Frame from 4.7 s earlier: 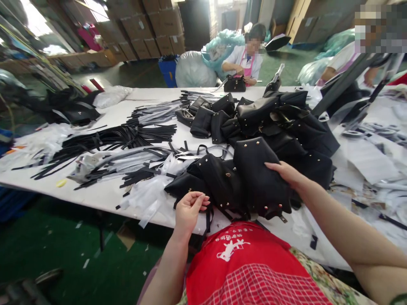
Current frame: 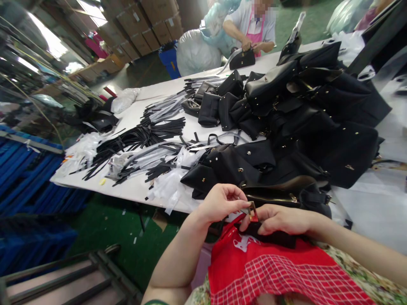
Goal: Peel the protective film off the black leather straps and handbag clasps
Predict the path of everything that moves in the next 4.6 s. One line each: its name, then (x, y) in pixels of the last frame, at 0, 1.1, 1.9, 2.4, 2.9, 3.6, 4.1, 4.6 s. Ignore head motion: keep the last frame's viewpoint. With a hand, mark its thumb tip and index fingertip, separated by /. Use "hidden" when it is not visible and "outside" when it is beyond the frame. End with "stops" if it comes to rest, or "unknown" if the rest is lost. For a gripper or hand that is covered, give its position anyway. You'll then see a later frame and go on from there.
black leather handbag: (286, 212) (287, 203) (293, 203) (296, 201) (291, 201) (300, 178) (277, 171) (287, 173)
left hand: (254, 204)/(247, 204) (246, 189)/(246, 192) (259, 191)/(249, 193) (257, 191)/(251, 194) (258, 191)/(257, 195) (196, 182)/(197, 180) (208, 183)/(210, 181) (218, 182)/(222, 184)
right hand: (261, 234)/(243, 233) (257, 192)/(251, 205) (256, 198)/(254, 203) (258, 197)/(254, 201) (264, 181)/(261, 192) (315, 138)/(304, 144) (282, 168)/(287, 159) (274, 185)/(279, 178)

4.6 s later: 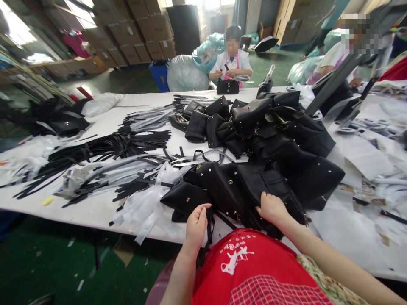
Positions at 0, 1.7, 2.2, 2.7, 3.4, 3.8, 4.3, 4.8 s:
black leather handbag: (270, 195) (284, 208) stops
black studded leather handbag: (223, 188) (223, 188) (224, 187) (232, 246) (252, 258) (251, 254) (262, 242) (270, 233)
small black leather bag: hidden (220, 125) (192, 151) stops
left hand: (207, 206)/(210, 207) (191, 222)/(195, 221) unknown
right hand: (259, 206)/(263, 199) (250, 122)/(251, 121) (234, 194)/(230, 189) unknown

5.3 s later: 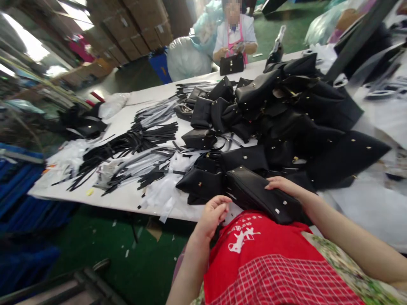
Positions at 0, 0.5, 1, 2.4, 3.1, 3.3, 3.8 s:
black studded leather handbag: (261, 195) (256, 198) (257, 195) (253, 193) (254, 195) (244, 198) (246, 199)
left hand: (230, 208)/(231, 204) (234, 220)/(237, 219) (250, 207)/(256, 210) (278, 209)/(275, 206) (207, 190)/(206, 187) (210, 185)/(210, 183) (215, 185)/(213, 188)
right hand: (268, 190)/(263, 190) (264, 190)/(262, 190) (261, 194)/(259, 195) (264, 196)/(264, 197) (268, 208)/(256, 206) (264, 212)/(249, 208) (262, 213)/(250, 210)

